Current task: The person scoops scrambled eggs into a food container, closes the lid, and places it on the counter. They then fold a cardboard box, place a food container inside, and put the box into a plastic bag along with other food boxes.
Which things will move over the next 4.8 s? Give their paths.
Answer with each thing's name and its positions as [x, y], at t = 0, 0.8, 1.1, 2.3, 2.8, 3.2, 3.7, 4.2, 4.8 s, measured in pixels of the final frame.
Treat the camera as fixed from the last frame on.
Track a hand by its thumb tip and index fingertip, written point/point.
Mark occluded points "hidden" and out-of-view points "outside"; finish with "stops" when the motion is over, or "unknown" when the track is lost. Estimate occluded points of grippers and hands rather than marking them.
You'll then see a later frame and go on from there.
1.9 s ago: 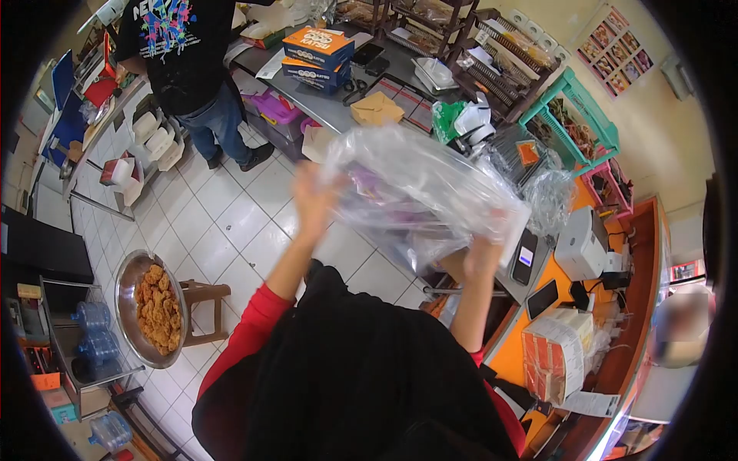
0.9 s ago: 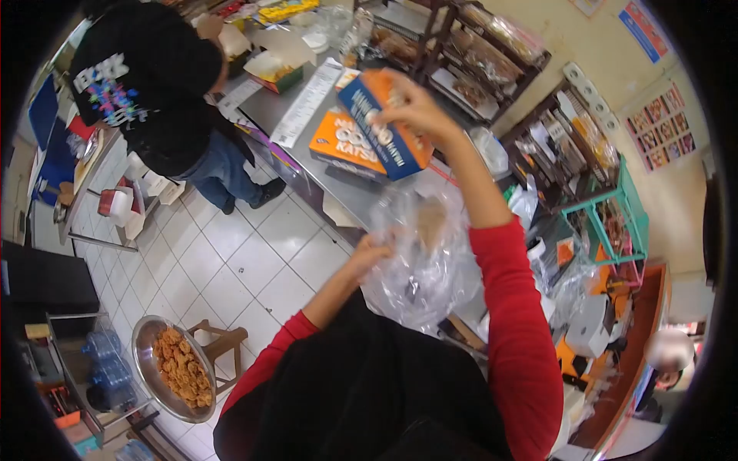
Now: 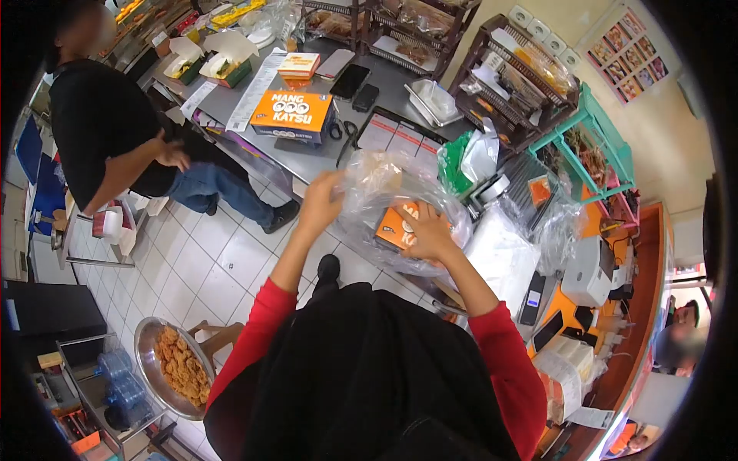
large clear plastic bag: [398, 213] [367, 242] [391, 233] [361, 218] [396, 173] [390, 237] [375, 221] [384, 170] [379, 213]
orange and blue Mang Katsu box: [293, 115] [391, 176] [406, 198] [402, 226] [402, 226] [402, 226] [402, 226] hidden hidden
orange and blue Mang Katsu box: [291, 136] [291, 136] [291, 136] [334, 93] [424, 217] [429, 222] stops
small brown cardboard box: [381, 175] [381, 175] [381, 175] [381, 175] [381, 175] [369, 171] [369, 135] [359, 162] [347, 193]
left hand: [339, 193]/[342, 169] [310, 225]/[314, 212] [345, 223]/[378, 181] [315, 189]/[299, 153] [375, 174]/[319, 92] [338, 238]/[346, 226] [309, 209]/[313, 206] [352, 157]/[365, 110] [317, 194]/[317, 202]
right hand: [408, 252]/[397, 206] [407, 211]/[383, 140] [394, 248]/[436, 187] [330, 96]/[327, 75] [427, 249]/[429, 186] [357, 149]/[351, 126] [364, 138]/[357, 90] [346, 195]/[344, 171] [297, 83]/[286, 88]

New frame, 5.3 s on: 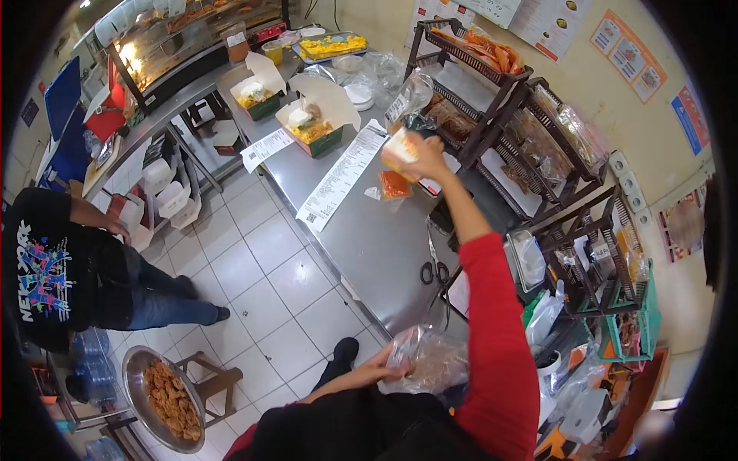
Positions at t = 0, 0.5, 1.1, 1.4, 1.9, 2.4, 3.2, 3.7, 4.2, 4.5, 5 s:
large clear plastic bag: [429, 360] [468, 400] [478, 402] [537, 438] [491, 404] stops
orange and blue Mang Katsu box: [493, 408] [493, 408] [493, 408] [539, 436] [501, 413] stops
small white and orange box: [402, 152] [454, 359] [459, 389] [518, 428] [446, 380] stops
small clear plastic bag: hidden hidden hidden hidden [551, 305] [586, 335] [604, 353] [602, 368] [601, 351] [549, 306] [582, 326]
left hand: [404, 374]/[408, 334] [444, 383]/[453, 331] [443, 373]/[442, 327] [486, 424]/[498, 374] outside [594, 359]/[573, 343] [597, 361]/[593, 367] [593, 367]/[593, 360] [582, 434]/[590, 425] [519, 419]/[523, 420] [591, 335]/[584, 320]
right hand: [402, 172]/[408, 134] [444, 378]/[455, 339] [505, 446]/[522, 425] outside [543, 322]/[545, 317] [584, 338]/[583, 335] [604, 367]/[601, 367] [616, 373]/[616, 374] [605, 342]/[608, 333] [537, 324]/[542, 312] [577, 318]/[579, 311]

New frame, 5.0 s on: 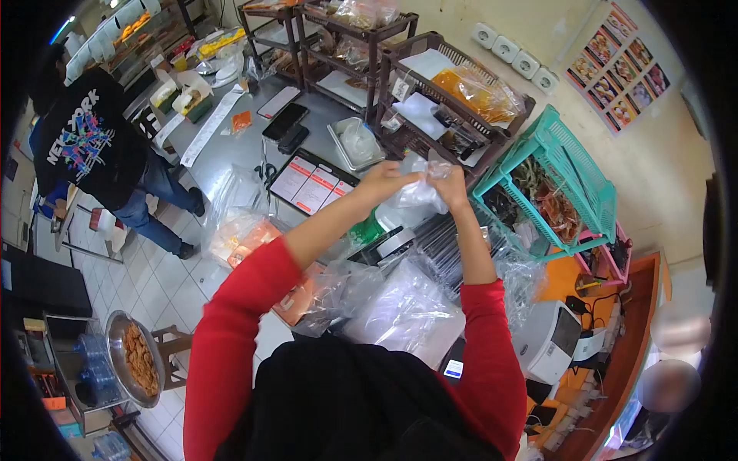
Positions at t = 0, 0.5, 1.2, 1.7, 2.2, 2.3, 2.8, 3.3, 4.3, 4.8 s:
large clear plastic bag: [256, 248] [256, 248] [256, 248] [256, 248] [242, 269] [230, 263] [212, 247] [243, 259] [96, 217] [103, 214]
orange and blue Mang Katsu box: hidden hidden hidden hidden hidden hidden hidden hidden [137, 185] [137, 247]
orange and blue Mang Katsu box: hidden hidden hidden hidden hidden hidden hidden hidden [108, 207] [122, 237]
orange and blue Mang Katsu box: [265, 259] [265, 259] [265, 259] [265, 259] [265, 259] [265, 259] hidden hidden [79, 228] [99, 225]
small white and orange box: [228, 234] [228, 234] [228, 234] [228, 234] [228, 234] [228, 234] [228, 234] [228, 234] [138, 292] [119, 185]
small clear plastic bag: [421, 184] [484, 206] [533, 224] [220, 238] hidden hidden hidden hidden hidden hidden
left hand: [415, 182]/[406, 170] [420, 179]/[406, 157] [435, 184]/[420, 169] [176, 224]/[188, 208] [139, 265]/[152, 237] [142, 256]/[153, 233] [188, 291]/[181, 270] [267, 315]/[295, 313] [55, 217]/[50, 210] [63, 213]/[69, 204]
right hand: [420, 180]/[425, 173] [488, 205]/[489, 201] [566, 226]/[564, 209] [251, 247]/[255, 229] [272, 336]/[278, 329] [256, 331]/[266, 333] [206, 279]/[205, 255] [208, 237]/[207, 232] [152, 197]/[146, 186] [149, 254]/[146, 237]

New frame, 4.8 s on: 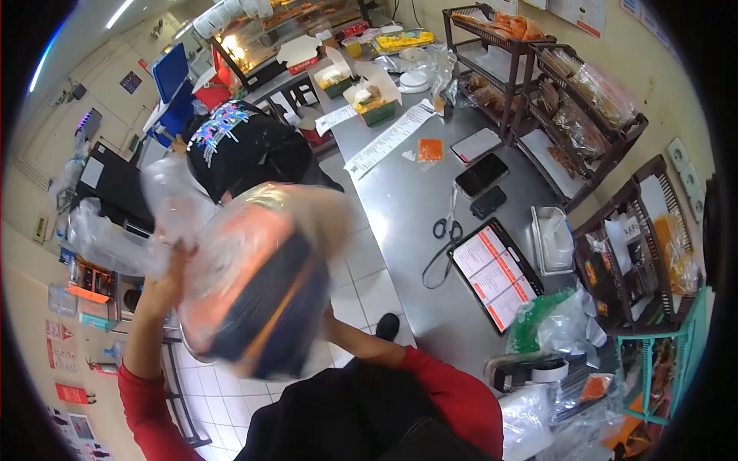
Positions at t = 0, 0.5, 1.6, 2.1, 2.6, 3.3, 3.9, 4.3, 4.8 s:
large clear plastic bag: [248, 271] [319, 235] [377, 188] [383, 189] [381, 196] [381, 208] [379, 208] [378, 210] [381, 214]
orange and blue Mang Katsu box: [294, 323] [374, 279] hidden hidden hidden hidden hidden hidden hidden
orange and blue Mang Katsu box: [271, 300] [358, 264] hidden hidden hidden hidden hidden hidden hidden
orange and blue Mang Katsu box: [236, 277] [328, 234] [382, 189] stops
small brown cardboard box: [317, 219] hidden [389, 155] stops
small white and orange box: [271, 198] hidden [370, 152] stops
left hand: [173, 241]/[186, 217] [297, 206]/[309, 203] [344, 178]/[345, 166] [355, 184]/[358, 179] [349, 190]/[352, 181] [355, 201]/[360, 197] [361, 211]/[365, 207] [362, 217]/[366, 212] [361, 221]/[366, 212]
right hand: [292, 294]/[295, 276] [483, 279]/[471, 279] [365, 174]/[361, 168] [347, 199]/[348, 183] [363, 200]/[367, 197] [360, 196]/[363, 194] [366, 195]/[370, 194] stops

